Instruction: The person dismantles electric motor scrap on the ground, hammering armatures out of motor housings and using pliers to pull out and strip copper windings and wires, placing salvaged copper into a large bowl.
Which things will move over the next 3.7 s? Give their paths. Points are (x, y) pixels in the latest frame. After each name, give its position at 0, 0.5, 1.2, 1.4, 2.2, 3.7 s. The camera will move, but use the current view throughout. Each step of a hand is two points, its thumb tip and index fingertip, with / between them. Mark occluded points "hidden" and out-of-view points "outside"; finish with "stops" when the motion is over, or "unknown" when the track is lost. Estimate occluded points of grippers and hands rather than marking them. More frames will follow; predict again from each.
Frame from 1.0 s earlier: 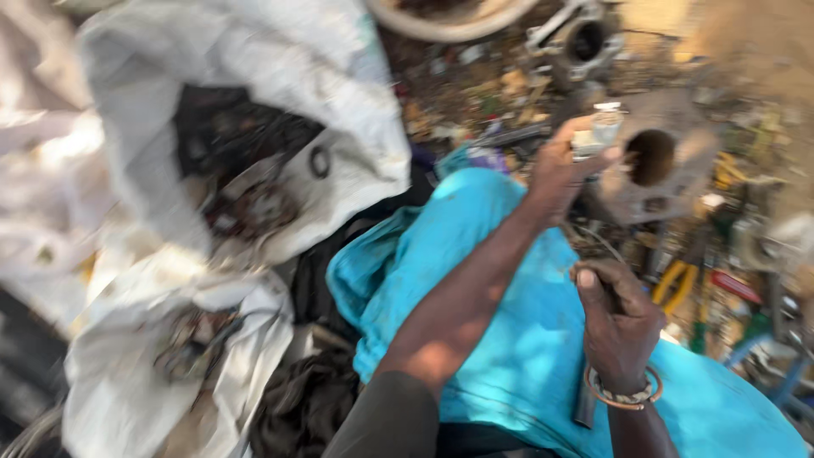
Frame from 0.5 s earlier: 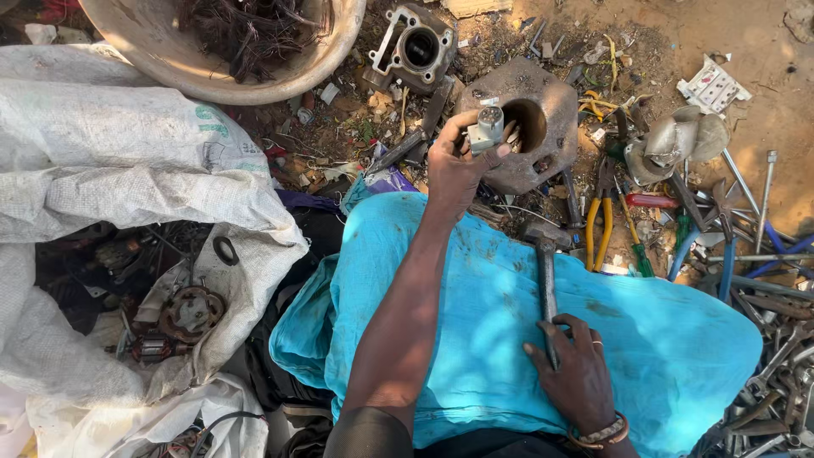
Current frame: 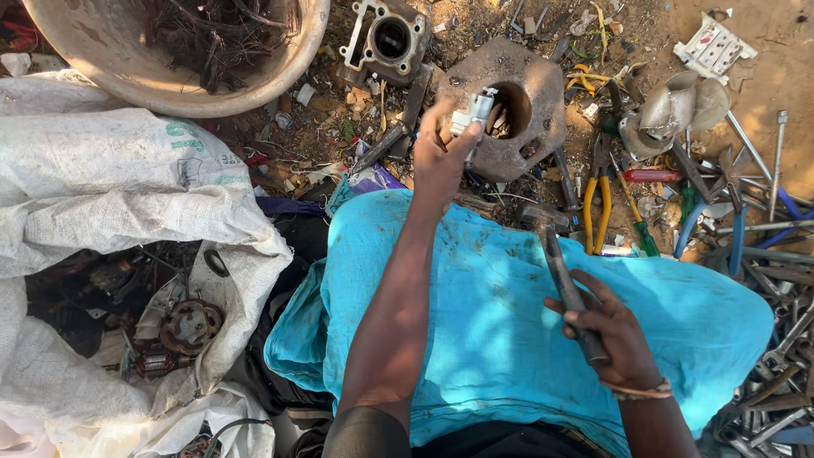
small silver metal motor part: (473, 114) (507, 127) (547, 155) (547, 155) (547, 155) hidden
metal-handled hammer: (565, 286) (557, 288) (550, 289) (548, 288) (544, 290) (629, 253)
steel chisel: (378, 149) (378, 149) hidden hidden (543, 130) (571, 153)
left hand: (478, 125)/(458, 100) (504, 154)/(483, 108) (447, 143)/(431, 124) (380, 155)/(362, 135) (532, 159)/(527, 129) (540, 170)/(548, 134)
right hand: (573, 317)/(573, 274) (558, 270)/(544, 252) (547, 268)/(534, 258) (543, 270)/(533, 257) (542, 269)/(531, 257) (611, 268)/(637, 214)

